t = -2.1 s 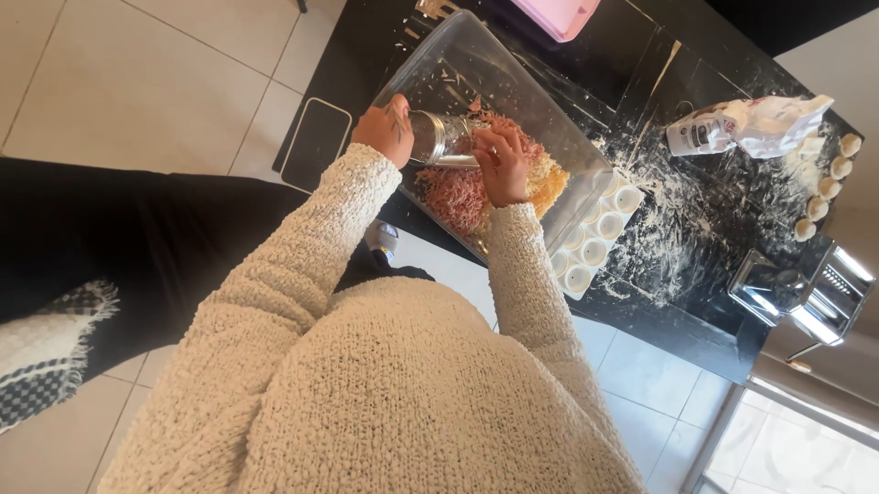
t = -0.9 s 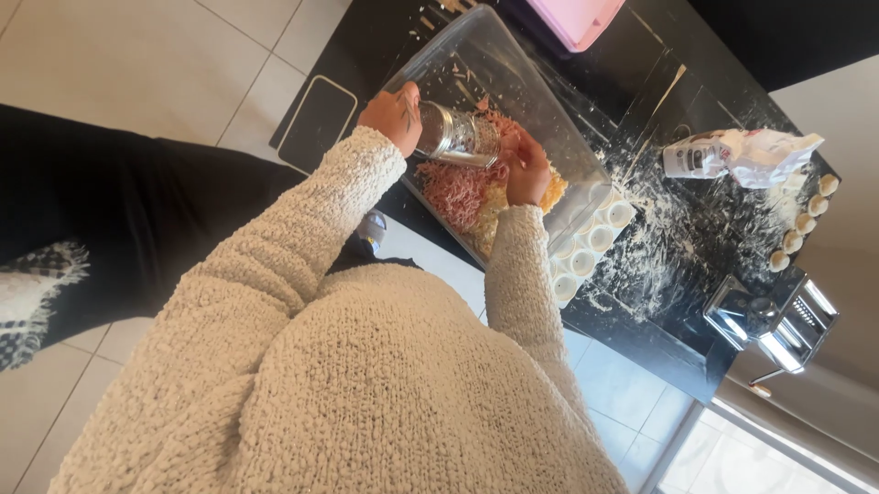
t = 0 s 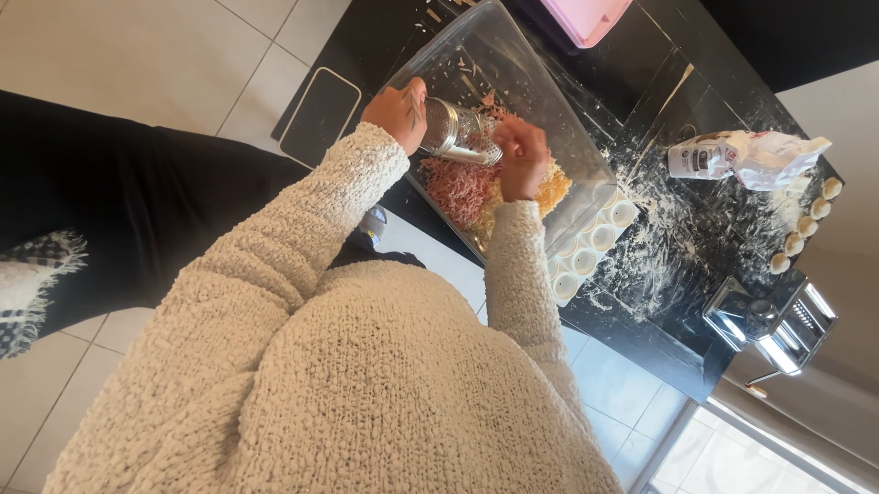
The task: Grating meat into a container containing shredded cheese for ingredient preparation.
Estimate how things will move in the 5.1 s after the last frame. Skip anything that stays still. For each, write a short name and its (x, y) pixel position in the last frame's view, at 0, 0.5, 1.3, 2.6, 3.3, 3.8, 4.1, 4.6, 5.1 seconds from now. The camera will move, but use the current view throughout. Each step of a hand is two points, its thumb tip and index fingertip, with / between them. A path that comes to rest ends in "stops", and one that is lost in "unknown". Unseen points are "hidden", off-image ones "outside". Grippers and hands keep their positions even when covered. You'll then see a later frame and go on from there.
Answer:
cylindrical metal grater: (459, 133) (455, 133) (456, 134) (454, 138) (456, 142) (455, 143) (458, 141) (482, 149) (491, 148)
larger chunk of pink meat: (503, 134) (487, 140) (489, 139) (490, 140) (508, 153) (485, 150) (499, 153) (528, 159) (505, 154)
left hand: (419, 97)/(417, 98) (421, 94)/(418, 97) (422, 98)/(418, 101) (418, 102)/(415, 103) (418, 103)/(414, 106) (420, 106)/(417, 107) (422, 106)/(417, 108) (442, 110)/(440, 110) (451, 118)/(454, 111)
right hand: (500, 133)/(502, 125) (491, 136)/(487, 134) (494, 136)/(489, 133) (491, 137)/(490, 133) (506, 155)/(503, 148) (491, 144)/(489, 142) (501, 154)/(496, 151) (526, 156)/(533, 149) (511, 152)/(505, 149)

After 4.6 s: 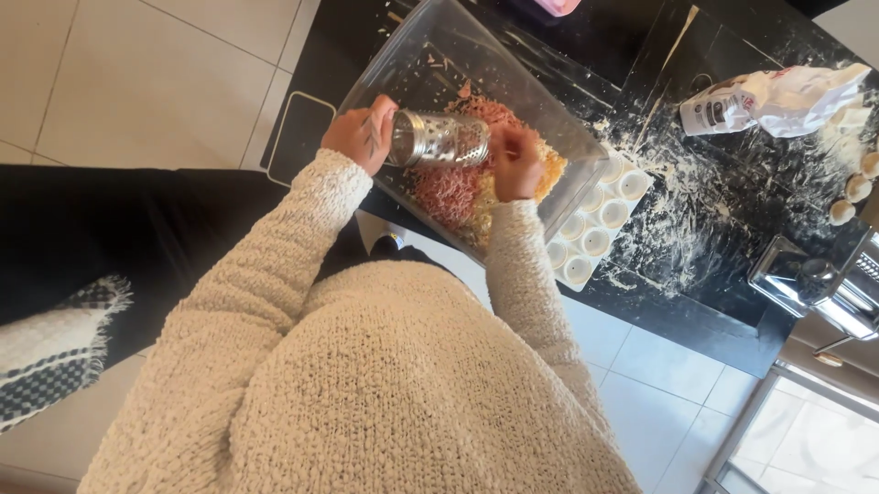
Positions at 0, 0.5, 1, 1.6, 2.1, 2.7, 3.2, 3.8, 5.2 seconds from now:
cylindrical metal grater: (438, 140) (446, 137) (442, 136) (440, 135) (436, 126) (432, 125) (444, 129) (448, 131) (455, 135)
larger chunk of pink meat: (499, 140) (478, 138) (497, 136) (483, 129) (473, 127) (478, 126) (501, 137) (480, 130) (508, 143)
left hand: (390, 110)/(391, 109) (400, 116)/(402, 109) (393, 116)/(394, 108) (396, 116)/(395, 107) (395, 115)/(396, 105) (395, 110)/(395, 103) (404, 114)/(403, 109) (405, 116)/(408, 110) (411, 119)/(412, 113)
right hand: (496, 137)/(501, 129) (483, 135)/(476, 133) (507, 132)/(505, 123) (483, 128)/(486, 118) (480, 131)/(470, 123) (487, 124)/(477, 120) (498, 136)/(498, 131) (478, 139)/(474, 124) (510, 138)/(507, 129)

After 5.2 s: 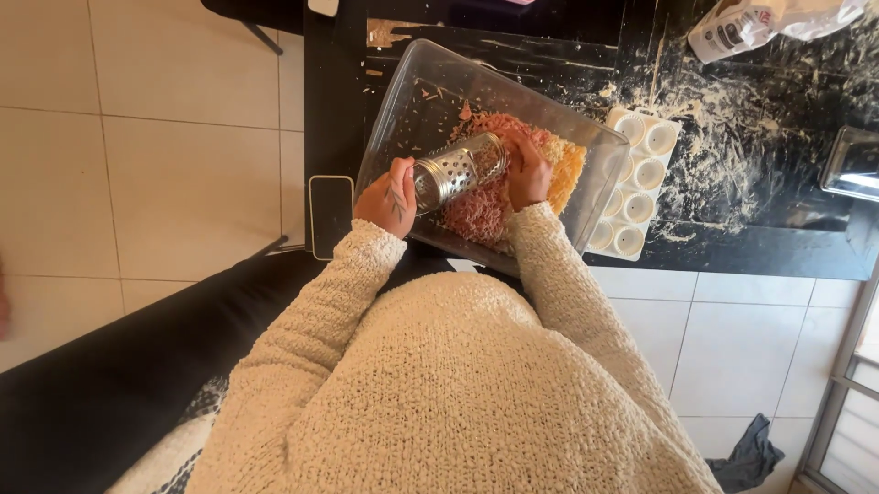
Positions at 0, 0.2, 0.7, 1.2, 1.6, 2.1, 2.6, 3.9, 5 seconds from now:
larger chunk of pink meat: (512, 145) (481, 154) (489, 148) (491, 150) (482, 152) (512, 150) (477, 154) (487, 144) (506, 157)
right hand: (512, 141)/(506, 132) (487, 152)/(479, 146) (495, 148)/(486, 142) (492, 147)/(487, 142) (486, 152)/(479, 146) (513, 143)/(506, 135) (480, 154)/(472, 152) (490, 147)/(481, 143) (511, 148)/(509, 146)

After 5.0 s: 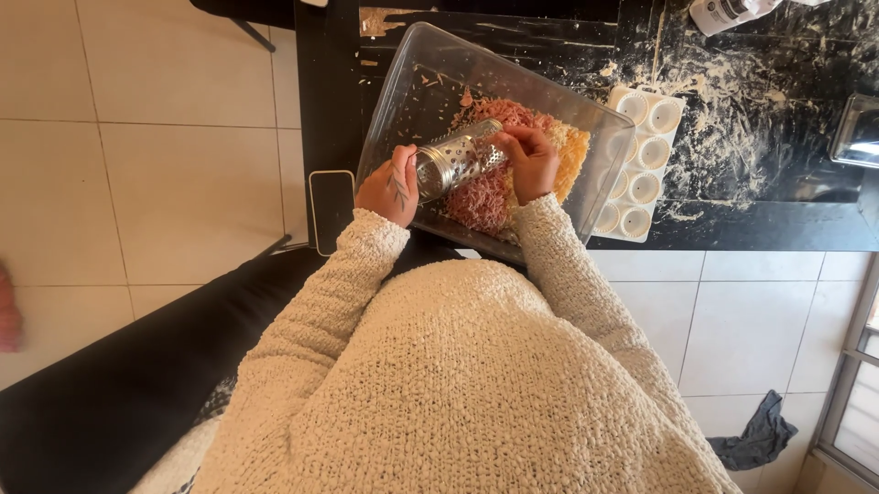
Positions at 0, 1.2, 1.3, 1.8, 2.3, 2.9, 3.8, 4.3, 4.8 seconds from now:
larger chunk of pink meat: (503, 140) (486, 133) (486, 133) (513, 127) (429, 113) stops
small scrap of pink meat: hidden hidden hidden hidden hidden (485, 143) (491, 135) (506, 130) (486, 141)
right hand: (508, 132)/(506, 130) (501, 144)/(482, 126) (497, 140)/(482, 127) (517, 123)/(516, 115) (465, 91)/(457, 75) (481, 140)/(501, 120) (489, 132)/(492, 133) (505, 124)/(501, 128) (486, 138)/(484, 136)

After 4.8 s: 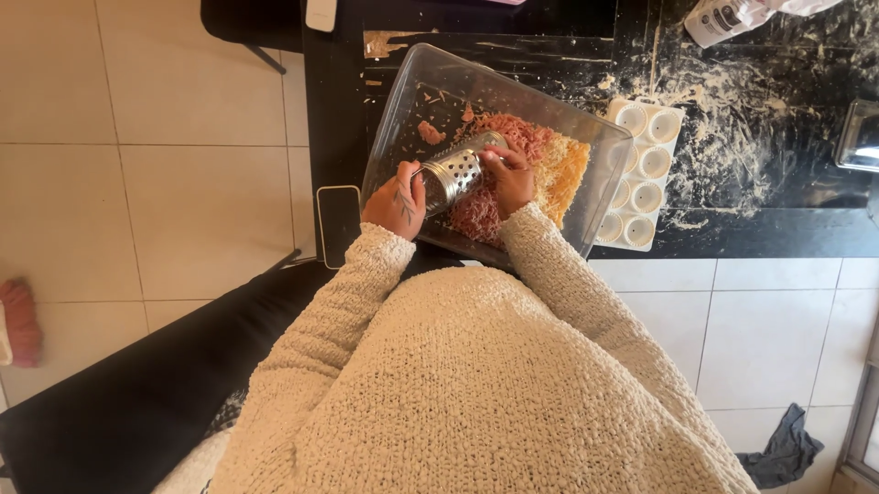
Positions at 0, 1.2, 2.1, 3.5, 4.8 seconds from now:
small scrap of pink meat: (489, 155) (489, 151) (484, 157) (506, 145) (488, 157)
right hand: (489, 153)/(487, 151) (484, 151)/(487, 156) (479, 157)/(483, 162) (506, 140)/(502, 142) (483, 161)/(486, 160)

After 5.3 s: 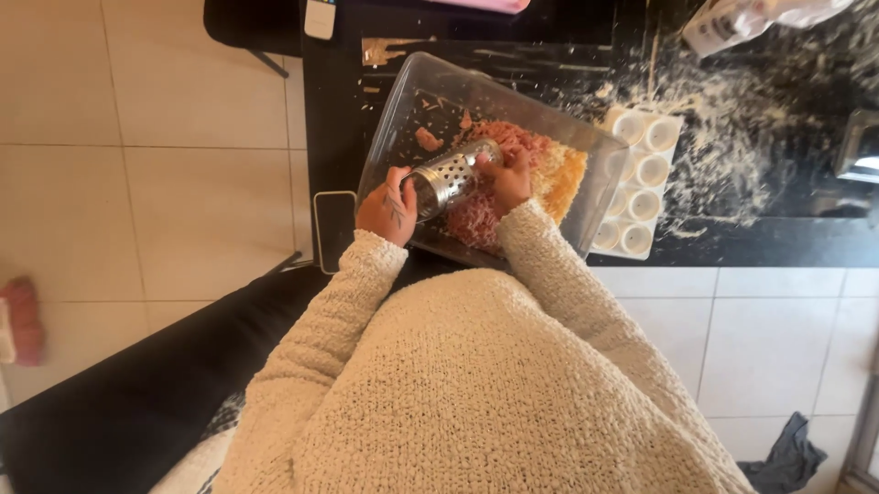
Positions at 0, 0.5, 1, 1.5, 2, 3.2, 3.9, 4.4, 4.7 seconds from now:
cylindrical metal grater: (450, 177) (454, 176) (458, 177) (457, 177) (449, 166) (446, 159) (441, 161) (448, 162) (450, 158)
small sliver of pink meat: (466, 121) (466, 121) (466, 121) (466, 121) hidden (476, 148) (481, 148) stops
left hand: (410, 181)/(406, 171) (410, 181)/(409, 168) (411, 178)/(407, 169) (414, 181)/(409, 173) (416, 167)/(411, 156) (406, 162)/(397, 154) stops
right hand: (485, 156)/(502, 148) (501, 153)/(508, 153) (510, 158)/(505, 149) (503, 138)/(486, 130) (459, 117)/(456, 112) (473, 156)/(468, 150) (472, 157)/(471, 153) (482, 149)/(487, 146) (481, 150)/(484, 147)

